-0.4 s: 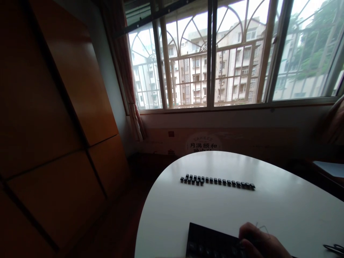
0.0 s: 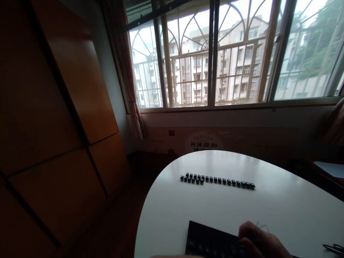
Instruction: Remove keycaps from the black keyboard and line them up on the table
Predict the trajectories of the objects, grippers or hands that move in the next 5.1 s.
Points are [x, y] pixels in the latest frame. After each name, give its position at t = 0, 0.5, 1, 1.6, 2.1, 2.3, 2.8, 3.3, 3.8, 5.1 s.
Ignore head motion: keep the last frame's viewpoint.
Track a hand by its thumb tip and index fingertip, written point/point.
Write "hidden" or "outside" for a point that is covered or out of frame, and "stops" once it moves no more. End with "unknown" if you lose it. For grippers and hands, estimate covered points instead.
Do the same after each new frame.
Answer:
wire keycap puller: hidden hidden [258, 225] [251, 225] [248, 235] [246, 244] [261, 225] [260, 235] [270, 229] hidden
black keycap: hidden hidden hidden hidden hidden hidden [236, 221] [232, 208] [223, 199] [211, 184]

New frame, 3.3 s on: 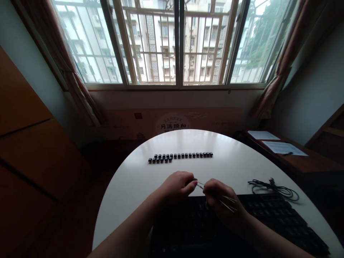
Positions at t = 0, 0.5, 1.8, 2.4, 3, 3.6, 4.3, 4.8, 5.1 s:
wire keycap puller: [214, 195] [222, 189] hidden hidden hidden [181, 157] [222, 186] [221, 187] [215, 187]
black keycap: [195, 180] [188, 174] [177, 163] [175, 160] stops
left hand: [196, 183]/[189, 188] [189, 176]/[184, 182] [180, 193]/[174, 193] [181, 194]/[172, 194] [182, 195]/[173, 194] [180, 194]/[173, 193] [183, 186]/[175, 188] [186, 187]/[176, 189] [191, 188]/[180, 191]
right hand: [207, 194]/[206, 197] [218, 187]/[211, 190] [178, 165]/[175, 165] [176, 161]/[173, 158] [175, 161]/[174, 159] [177, 158]/[175, 158] [221, 181]/[213, 183] [216, 189]/[212, 194] [213, 185]/[210, 194]

